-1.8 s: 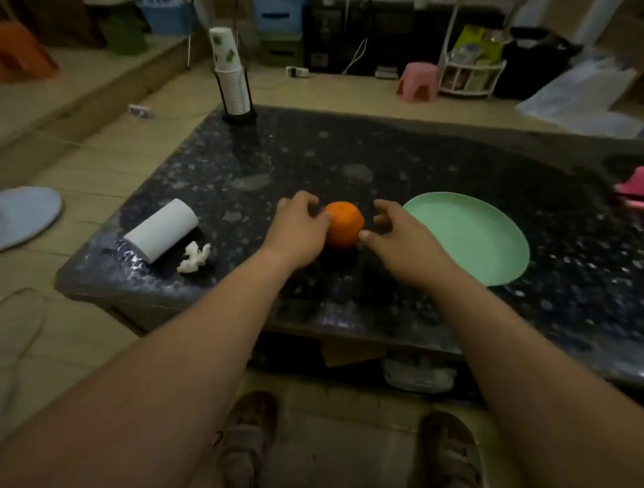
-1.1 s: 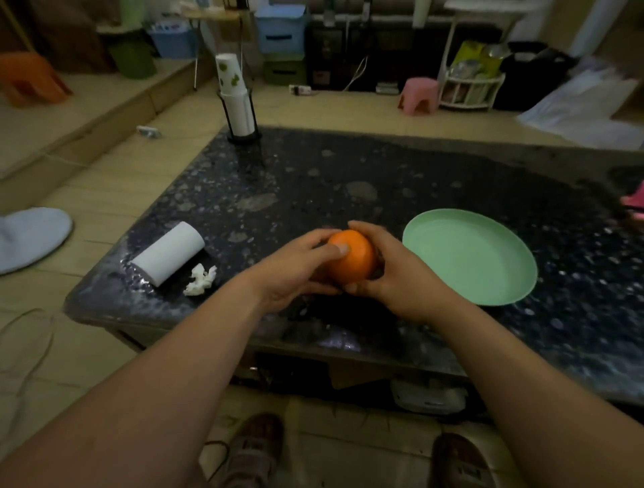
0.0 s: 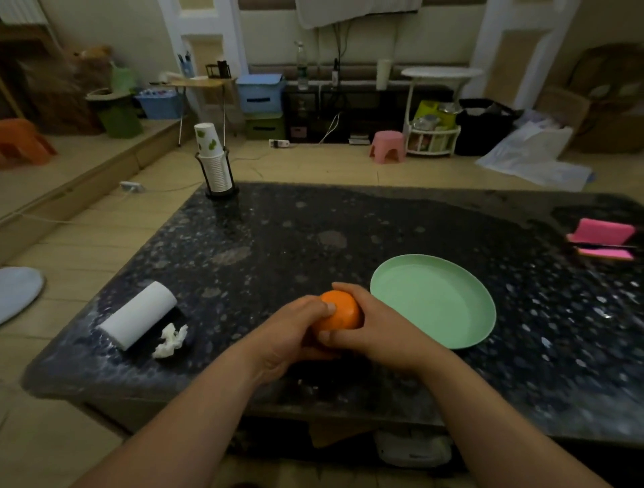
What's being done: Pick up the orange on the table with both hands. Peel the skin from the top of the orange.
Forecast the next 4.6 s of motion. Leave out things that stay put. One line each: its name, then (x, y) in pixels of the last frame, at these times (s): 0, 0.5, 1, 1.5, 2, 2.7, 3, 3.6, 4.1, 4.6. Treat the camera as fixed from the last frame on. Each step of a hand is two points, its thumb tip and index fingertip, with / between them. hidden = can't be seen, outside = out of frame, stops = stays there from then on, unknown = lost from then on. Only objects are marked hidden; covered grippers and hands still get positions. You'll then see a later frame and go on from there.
orange: (337, 314) (331, 315) (330, 319) (322, 323) (320, 325) (316, 310) (317, 321) (315, 319) (306, 322) (309, 319)
left hand: (334, 307)/(340, 306) (327, 308)/(332, 307) (330, 312)/(330, 311) (321, 322)/(324, 319) (322, 322)/(326, 320) (312, 286)/(322, 284) (317, 291)/(321, 297) (322, 286)/(318, 299) (308, 285)/(310, 302) (316, 287)/(309, 300)
right hand: (321, 339)/(332, 280) (316, 340)/(326, 283) (315, 346)/(321, 289) (306, 355)/(313, 296) (305, 353)/(312, 302) (329, 297)/(322, 285) (332, 316)/(324, 300) (329, 320)/(314, 317) (326, 321)/(307, 315) (327, 321)/(314, 316)

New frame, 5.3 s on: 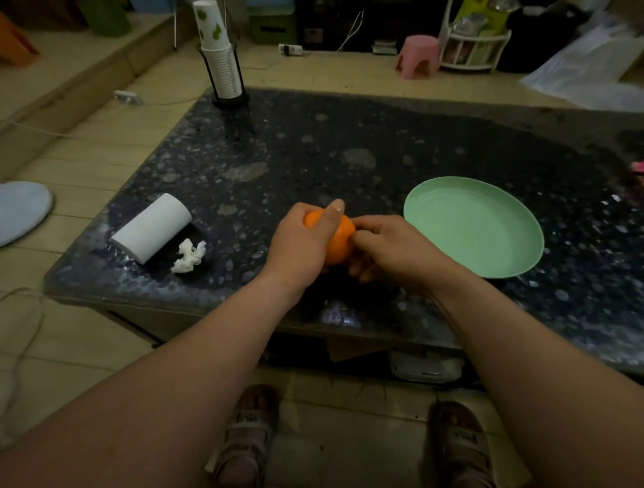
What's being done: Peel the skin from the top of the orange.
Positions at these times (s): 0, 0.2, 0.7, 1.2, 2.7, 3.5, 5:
orange: (330, 236) (325, 234) (334, 237) (327, 226) (331, 230) (319, 229) (329, 240)
left hand: (338, 199)/(332, 217) (323, 191)/(327, 211) (345, 202)/(331, 213) (314, 183)/(325, 203) (342, 193)/(334, 204) (309, 193)/(323, 218) (333, 195)/(335, 220)
right hand: (352, 238)/(334, 234) (355, 226)/(331, 224) (352, 238)/(342, 234) (360, 217)/(340, 218) (354, 236)/(344, 244) (364, 223)/(355, 228) (355, 232)/(350, 230)

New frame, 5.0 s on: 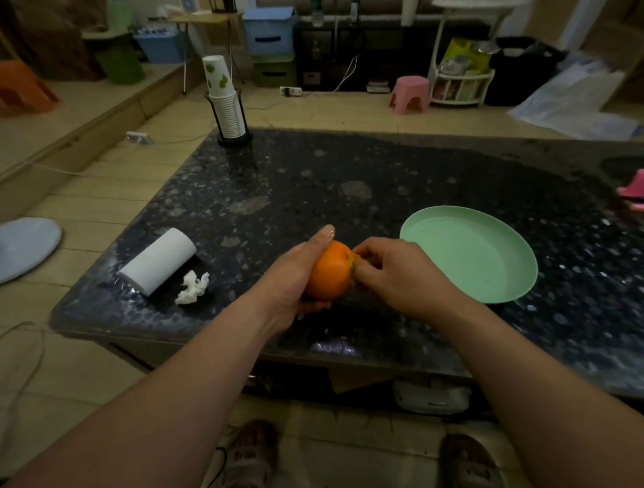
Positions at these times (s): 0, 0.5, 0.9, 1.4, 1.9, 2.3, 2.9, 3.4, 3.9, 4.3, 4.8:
orange: (328, 270) (336, 269) (332, 262) (329, 262) (314, 252) (321, 263) (338, 268) (333, 270) (332, 271) (332, 269) (316, 254)
orange peel piece: hidden hidden hidden (359, 256) (356, 272) (356, 290) stops
left hand: (331, 227)/(334, 250) (344, 229)/(344, 248) (330, 221)/(336, 238) (324, 220)/(334, 242) (296, 225)/(324, 249) (304, 221)/(335, 250) (344, 232)/(340, 249) (339, 237)/(338, 254) (338, 237)/(337, 251) (343, 240)/(334, 250) (305, 222)/(339, 248)
right hand: (353, 261)/(348, 259) (359, 259)/(355, 258) (361, 252)/(352, 255) (366, 258)/(358, 255) (365, 258)/(357, 253) (350, 247)/(343, 239) (357, 260)/(359, 252) (354, 265)/(349, 254) (356, 267)/(346, 255) (357, 271)/(348, 273) (356, 256)/(343, 249)

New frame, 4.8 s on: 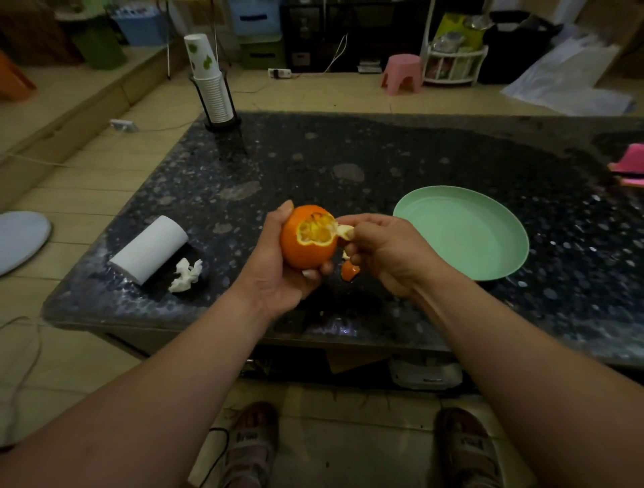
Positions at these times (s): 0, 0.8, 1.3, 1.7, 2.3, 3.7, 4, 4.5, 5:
orange: (309, 237) (310, 248) (322, 247) (327, 259) (325, 256) (317, 252) (308, 243) (322, 242) (317, 239)
pale orange peel piece: (345, 232) (349, 250) hidden hidden hidden hidden hidden hidden (348, 249)
left hand: (296, 205)/(331, 230) (295, 215)/(328, 243) (316, 207)/(335, 243) (334, 220)/(335, 245) (329, 219)/(335, 248) (319, 214)/(333, 247) (302, 204)/(331, 237) (321, 211)/(319, 223) (308, 206)/(321, 224)
right hand: (349, 238)/(336, 231) (352, 233)/(347, 236) (343, 241)/(343, 231) (342, 253)/(348, 240) (344, 249)/(344, 239) (347, 244)/(342, 243) (347, 226)/(337, 232) (350, 238)/(344, 232) (355, 230)/(345, 222)

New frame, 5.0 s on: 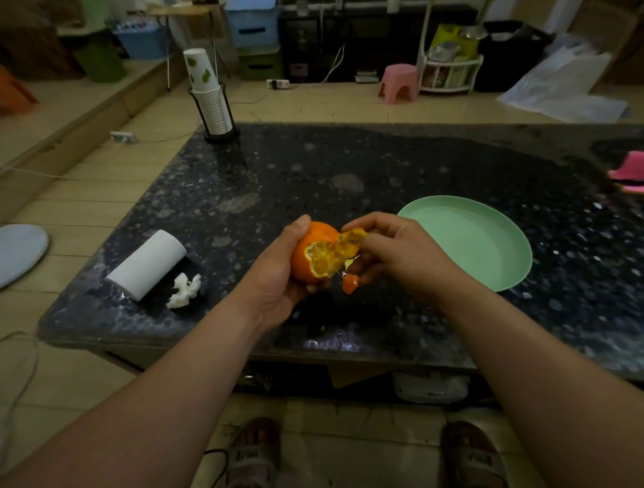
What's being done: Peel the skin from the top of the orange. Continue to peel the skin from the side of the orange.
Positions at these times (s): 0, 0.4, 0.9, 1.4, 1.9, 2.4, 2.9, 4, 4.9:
orange: (317, 253) (309, 256) (309, 251) (320, 255) (310, 250) (294, 235) (290, 245) (302, 250) (326, 259)
orange peel piece: (352, 238) (349, 236) (353, 273) hidden hidden hidden hidden hidden hidden
orange peel strip: hidden hidden hidden hidden (349, 256) (337, 238) (355, 265) (356, 278) (356, 278)
left hand: (308, 220)/(321, 236) (300, 223)/(325, 244) (299, 226)/(317, 234) (316, 231)/(321, 234) (301, 220)/(329, 242) (272, 210)/(313, 222) (270, 216)/(305, 237) (283, 216)/(316, 244) (320, 216)/(336, 247)
right hand: (356, 244)/(345, 236) (348, 239)/(340, 244) (355, 239)/(346, 242) (346, 260)/(345, 263) (353, 259)/(346, 258) (342, 246)/(337, 238) (351, 255)/(343, 256) (370, 252)/(356, 249) (350, 248)/(347, 245)

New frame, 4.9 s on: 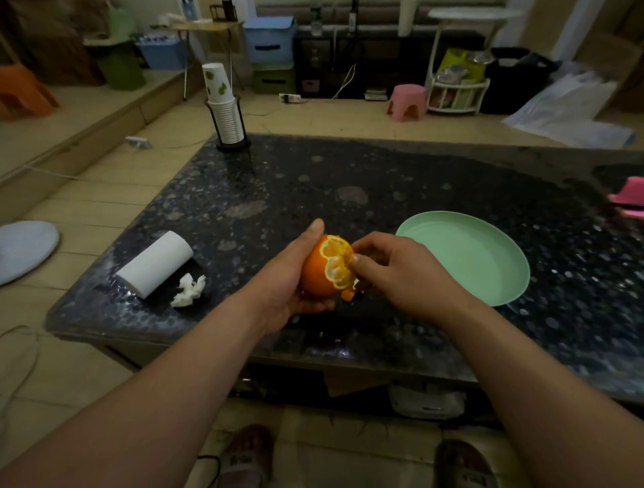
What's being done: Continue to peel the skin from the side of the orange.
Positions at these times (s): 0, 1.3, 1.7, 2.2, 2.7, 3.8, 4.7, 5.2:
left hand: (324, 224)/(338, 255) (327, 230)/(341, 261) (331, 236)/(343, 267) (327, 225)/(344, 261) (333, 225)/(337, 246) (331, 221)/(343, 245) (322, 221)/(349, 253) (310, 220)/(340, 253)
right hand: (351, 256)/(348, 253) (353, 261)/(346, 261) (350, 271)/(347, 270) (361, 254)/(348, 265) (355, 259)/(351, 259) (361, 266)/(356, 260) (356, 254)/(344, 253) (356, 250)/(345, 249)

